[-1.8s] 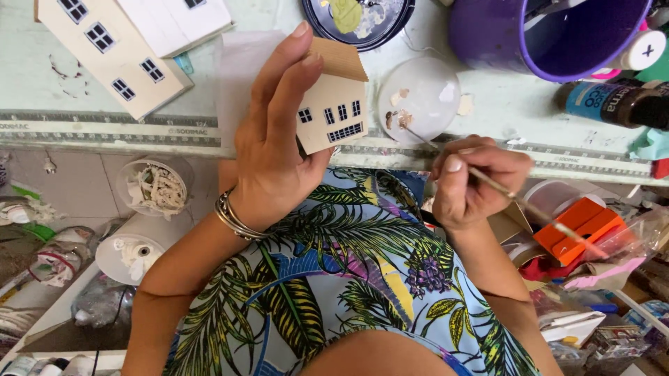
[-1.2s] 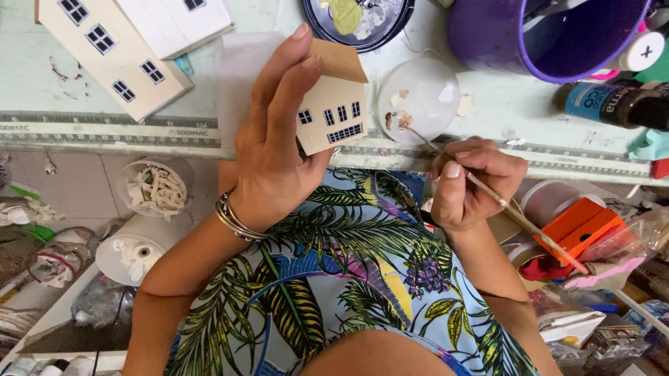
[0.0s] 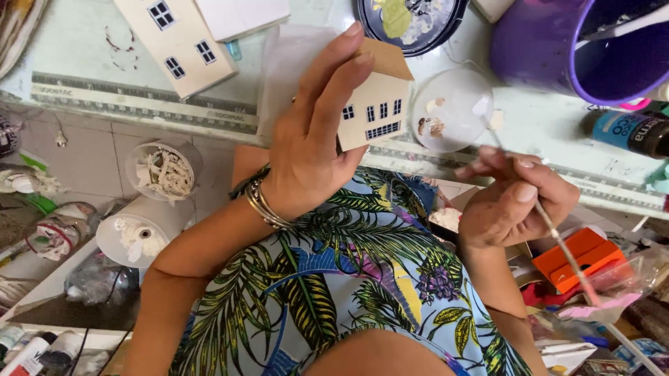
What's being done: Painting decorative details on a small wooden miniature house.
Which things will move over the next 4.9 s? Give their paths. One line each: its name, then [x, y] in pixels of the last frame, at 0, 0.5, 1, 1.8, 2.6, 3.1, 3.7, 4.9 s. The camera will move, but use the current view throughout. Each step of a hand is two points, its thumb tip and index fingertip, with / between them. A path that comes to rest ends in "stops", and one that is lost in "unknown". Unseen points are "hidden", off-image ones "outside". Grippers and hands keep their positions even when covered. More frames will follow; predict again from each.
small cream wooden house with brown roof and wide window: [374, 98] [373, 102] [376, 124] [363, 124] [328, 78] [359, 87] [388, 88] [364, 92]
thin wooden paintbrush with pink end: [544, 216] [487, 233] [467, 147] [486, 186] [450, 153] [463, 176] [549, 223] [448, 232]
left hand: [362, 111]/[360, 64] [351, 109]/[363, 70] [339, 157]/[365, 82] [382, 174]/[340, 68] [343, 154]/[354, 98] [353, 144]/[338, 70] [376, 136]/[346, 54] [374, 140]/[330, 61]
right hand: [527, 189]/[529, 170] [424, 187]/[435, 188] [427, 134]/[456, 103] [434, 151]/[474, 120] [349, 146]/[430, 117] [389, 172]/[440, 148] [487, 183]/[498, 176] [383, 162]/[412, 174]

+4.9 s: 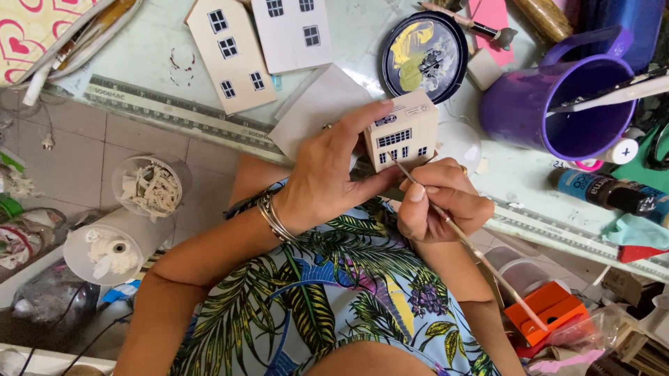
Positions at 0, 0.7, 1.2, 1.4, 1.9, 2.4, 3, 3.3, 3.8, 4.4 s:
thin wooden paintbrush with pink end: [468, 244] [455, 240] [453, 243] [454, 244] [455, 243] [457, 243] [458, 241] [460, 242] [464, 241] [469, 241]
right hand: [418, 187]/[440, 198] [409, 183]/[415, 193] [403, 183]/[411, 194] [402, 182]/[407, 194] [404, 183]/[407, 196] [405, 181]/[410, 196] [407, 181]/[409, 194] [411, 180]/[414, 193] [417, 181]/[441, 190] [420, 178]/[427, 195]

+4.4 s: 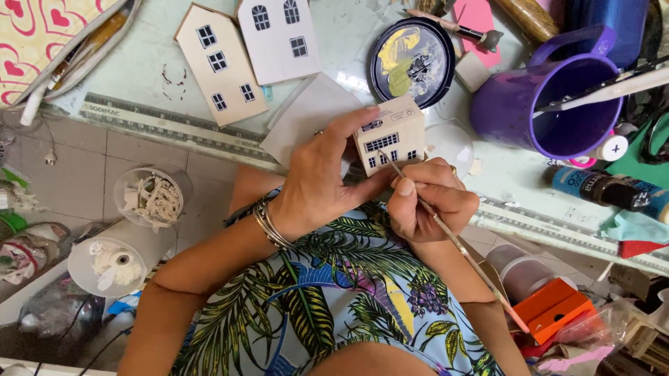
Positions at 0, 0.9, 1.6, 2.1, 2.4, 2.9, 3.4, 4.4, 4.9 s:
thin wooden paintbrush with pink end: [455, 240] [462, 238] [470, 236] [457, 243] [450, 239] [451, 237] [457, 237] [473, 234] [477, 234]
right hand: [405, 180]/[414, 197] [415, 177]/[441, 193] [426, 172]/[448, 192] [401, 183]/[406, 197] [395, 182]/[400, 197] [397, 180]/[398, 193] [406, 178]/[431, 193] [426, 173]/[449, 190] [431, 170]/[453, 189]

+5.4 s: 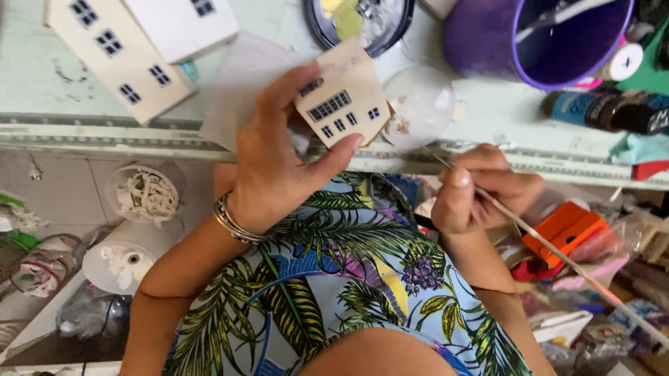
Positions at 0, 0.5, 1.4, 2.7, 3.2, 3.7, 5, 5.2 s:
thin wooden paintbrush with pink end: [523, 225] [479, 190] [478, 205] [495, 188] [502, 193] [485, 175] [493, 191] [493, 190]
right hand: [460, 170]/[466, 183] [423, 143]/[429, 149] [425, 158]/[443, 162] [437, 146]/[443, 152] [433, 148]/[441, 155] [426, 136]/[436, 141] [429, 150]/[434, 155] [430, 148]/[435, 153]

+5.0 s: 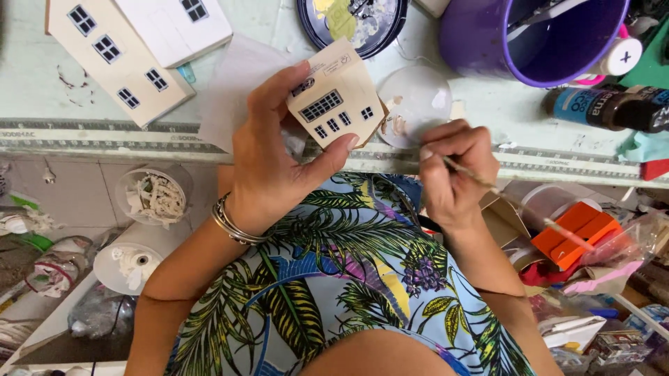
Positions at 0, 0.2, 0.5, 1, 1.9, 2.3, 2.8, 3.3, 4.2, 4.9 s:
small cream wooden house with brown roof and wide window: [336, 98] [336, 98] [336, 99] [336, 98] [335, 97] [332, 99] [333, 98] [332, 96] [320, 113] [321, 112]
thin wooden paintbrush with pink end: [495, 191] [496, 190] [508, 175] [510, 176] [497, 203] [507, 191] [499, 189] [501, 191] [446, 229] [427, 216]
left hand: [348, 141]/[298, 73] [348, 141]/[299, 73] [349, 141]/[301, 74] [348, 141]/[299, 73] [347, 142]/[299, 71] [344, 143]/[296, 75] [345, 143]/[297, 75] [345, 143]/[295, 74] [334, 156]/[286, 87] [333, 153]/[286, 87]
right hand: [429, 149]/[434, 154] [429, 147]/[435, 152] [434, 138]/[449, 142] [436, 132]/[451, 142] [433, 150]/[438, 154] [439, 144]/[456, 147] [432, 143]/[441, 148] [432, 145]/[441, 149] [374, 175]/[392, 170] [361, 153]/[381, 160]

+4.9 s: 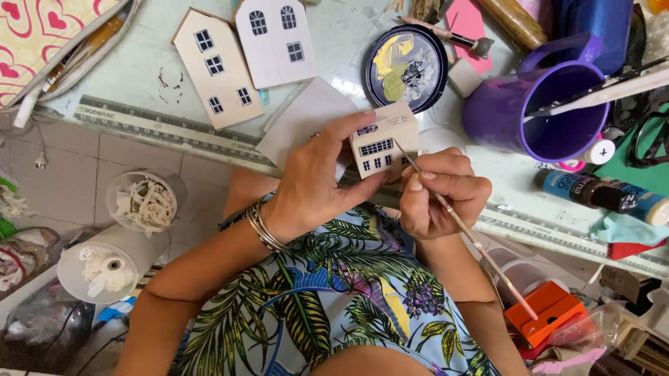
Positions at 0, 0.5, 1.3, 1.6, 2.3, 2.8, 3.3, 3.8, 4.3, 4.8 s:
thin wooden paintbrush with pink end: [465, 229] [465, 228] [468, 229] [470, 230] [475, 233] [476, 233] [443, 243] [421, 235] stops
right hand: [418, 175]/[433, 182] [416, 172]/[434, 182] [418, 172]/[435, 181] [419, 173]/[435, 181] [419, 178]/[434, 183] [426, 183]/[444, 190] [391, 199]/[400, 202] [381, 186]/[391, 196] stops

